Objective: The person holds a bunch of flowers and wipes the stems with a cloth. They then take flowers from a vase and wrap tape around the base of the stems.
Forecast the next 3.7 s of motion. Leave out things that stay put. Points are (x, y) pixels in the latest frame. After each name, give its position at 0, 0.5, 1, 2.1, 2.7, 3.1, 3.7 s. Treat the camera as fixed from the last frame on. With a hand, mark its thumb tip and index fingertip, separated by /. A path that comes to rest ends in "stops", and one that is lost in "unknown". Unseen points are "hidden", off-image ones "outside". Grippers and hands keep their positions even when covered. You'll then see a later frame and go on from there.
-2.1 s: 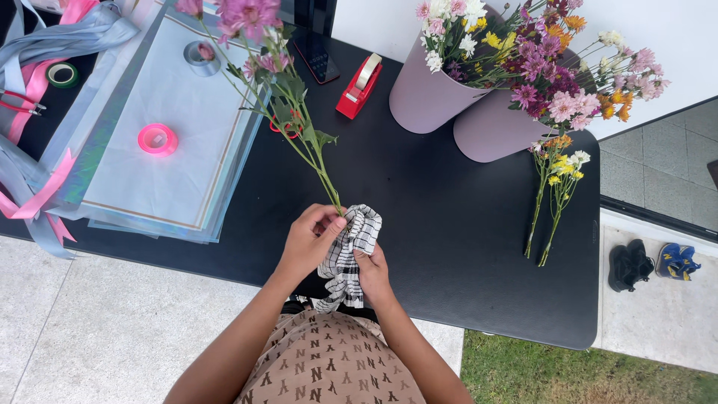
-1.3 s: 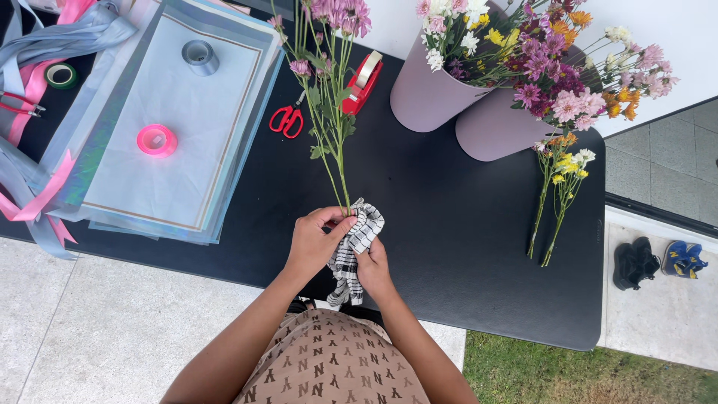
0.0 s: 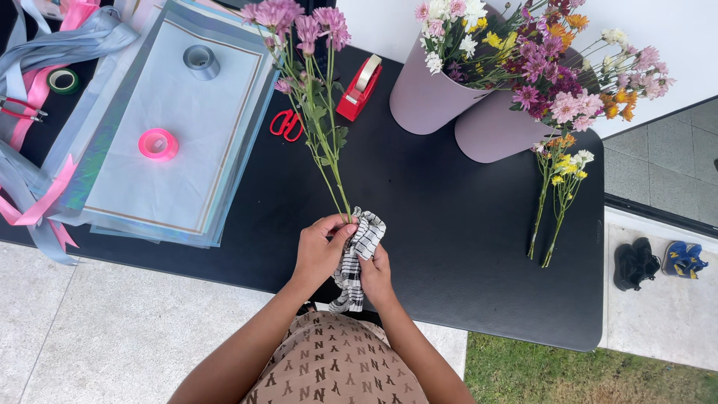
pink flower stem: (316, 112) (311, 110) (315, 111) (320, 138) (355, 191) stops
black and white checkered cloth: (357, 254) (359, 262) (374, 251) (412, 282) (447, 275) (432, 262) (429, 261)
left hand: (353, 225)/(356, 219) (356, 223)/(363, 220) (374, 230)/(363, 232) (343, 238)/(341, 241) (357, 257)/(351, 260) (359, 259)/(354, 262) (370, 258)/(359, 260)
right hand: (361, 247)/(353, 236) (370, 258)/(366, 252) (374, 255)/(369, 242) (425, 275)/(428, 264) (456, 260)/(464, 258) (421, 256)/(428, 248) (414, 260)/(422, 246)

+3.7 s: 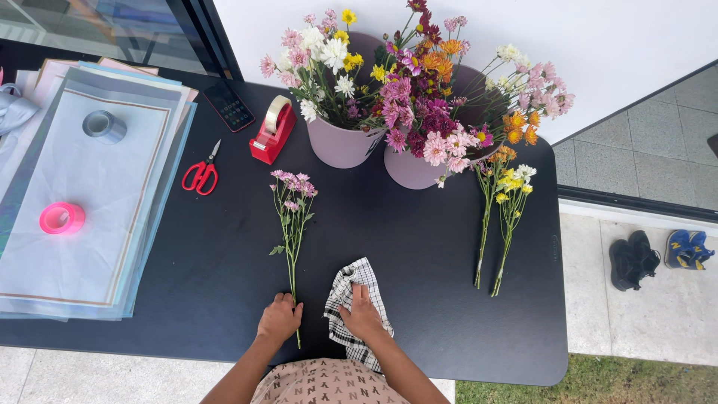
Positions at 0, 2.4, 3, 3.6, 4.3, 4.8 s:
black and white checkered cloth: (357, 305) hidden hidden hidden hidden (377, 282)
dark red flower stem: (420, 45) (394, 69) (383, 15) outside outside (226, 72)
left hand: (301, 305)/(291, 307) (392, 46)/(396, 43) outside outside outside outside/(161, 21)

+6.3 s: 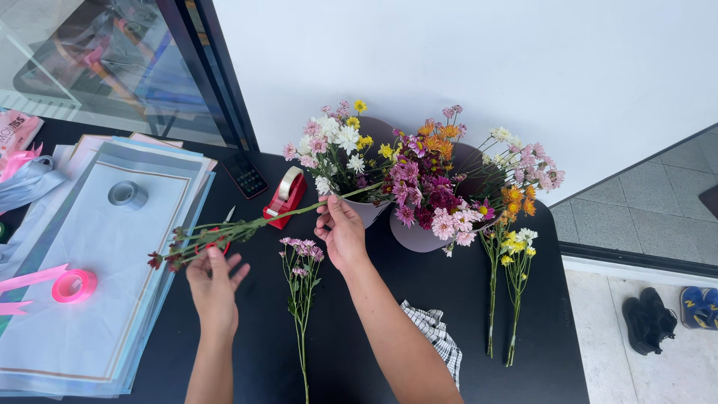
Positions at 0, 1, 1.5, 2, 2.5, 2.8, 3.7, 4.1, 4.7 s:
black and white checkered cloth: (433, 340) (433, 340) (433, 340) (433, 340) (433, 340) (433, 340) (441, 361) (429, 357) (352, 397)
dark red flower stem: (249, 227) (274, 247) (279, 245) (283, 244) (285, 244) (284, 247) (271, 305) (261, 376) outside
left hand: (219, 250)/(211, 252) (309, 230)/(309, 226) (312, 228)/(313, 222) (316, 227)/(318, 220) (317, 229)/(318, 223) (318, 230)/(317, 224) (307, 282)/(306, 277) (299, 350)/(298, 343) (280, 386)/(284, 378)
right hand: (332, 196)/(320, 200) (338, 213)/(349, 210) (344, 207)/(356, 204) (348, 200)/(349, 200) (344, 201)/(345, 201) (343, 204)/(343, 203) (407, 324)/(415, 311) (418, 359)/(428, 355) (383, 382)/(379, 367)

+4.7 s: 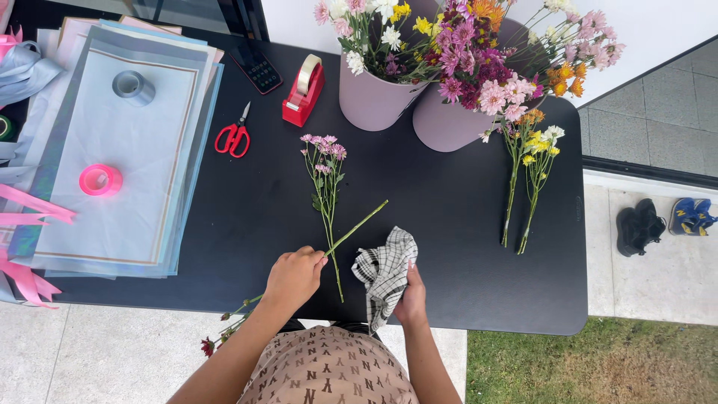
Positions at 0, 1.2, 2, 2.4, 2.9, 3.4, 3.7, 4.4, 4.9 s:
black and white checkered cloth: (386, 273) (296, 296) (367, 284) (391, 276) (412, 271) (425, 273) (472, 287) (395, 276) (397, 321)
dark red flower stem: (286, 281) (269, 307) (281, 303) (283, 301) (287, 299) (281, 302) (280, 294) (326, 238) (340, 230)
left hand: (322, 262)/(323, 258) (285, 306)/(284, 311) (309, 300)/(315, 293) (318, 298)/(317, 295) (322, 297)/(318, 293) (316, 299)/(313, 295) (316, 291)/(312, 286) (369, 276)/(367, 263) (370, 265)/(368, 260)
right hand: (410, 265)/(405, 253) (332, 272)/(326, 265) (396, 257)/(382, 247) (414, 252)/(398, 242) (430, 247)/(411, 234) (448, 252)/(436, 243) (472, 261)/(486, 251) (376, 273)/(383, 257) (375, 276)/(370, 263)

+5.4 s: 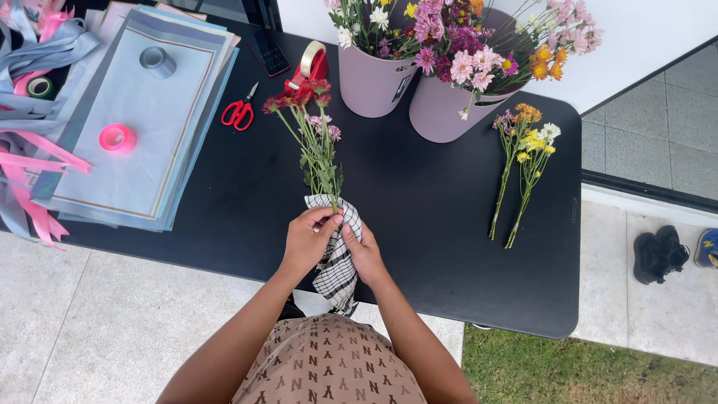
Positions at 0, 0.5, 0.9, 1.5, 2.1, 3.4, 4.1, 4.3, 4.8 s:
black and white checkered cloth: (335, 258) (320, 243) (306, 238) (297, 238) (307, 244) (344, 244) (410, 258) stops
dark red flower stem: (321, 168) (294, 138) (280, 114) (275, 106) (276, 103) (255, 93) (264, 153) (264, 170) (283, 186)
left hand: (340, 214)/(341, 211) (308, 179)/(313, 178) (288, 160)/(298, 159) (275, 151)/(289, 150) (296, 177)/(298, 165) (287, 171)/(283, 162) (294, 216)/(286, 212) (298, 226)/(288, 225) (309, 240)/(296, 237)
right hand: (347, 224)/(342, 209) (331, 216)/(332, 202) (312, 212)/(315, 201) (300, 211)/(302, 201) (311, 217)/(312, 204) (350, 220)/(353, 214) (390, 250)/(406, 241) (352, 257)/(359, 250) (323, 259)/(329, 255)

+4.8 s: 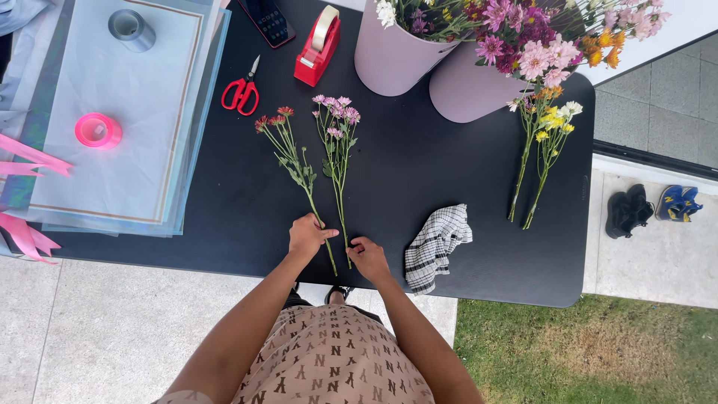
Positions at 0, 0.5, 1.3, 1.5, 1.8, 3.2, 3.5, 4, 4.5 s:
pink flower stem: (338, 160) (337, 154) (335, 145) (332, 142) (331, 144) (339, 136) (336, 141) (329, 164) (280, 241)
dark red flower stem: (302, 176) (308, 173) (320, 160) (321, 160) (321, 162) (327, 151) (319, 153) (296, 167) (238, 227)
left hand: (336, 233)/(321, 231) (334, 233)/(317, 229) (337, 220)/(320, 216) (339, 215)/(323, 214) (333, 222)/(324, 221) (340, 236)/(340, 227) (341, 228)/(341, 220) (339, 223)/(342, 215) (337, 251)/(332, 240)
right hand: (349, 250)/(353, 244) (337, 255)/(333, 248) (330, 258)/(331, 252) (330, 256)/(331, 252) (330, 258)/(331, 254) (330, 245)/(328, 248) (332, 245)/(331, 246) (350, 253)/(347, 250) (351, 259)/(348, 255)

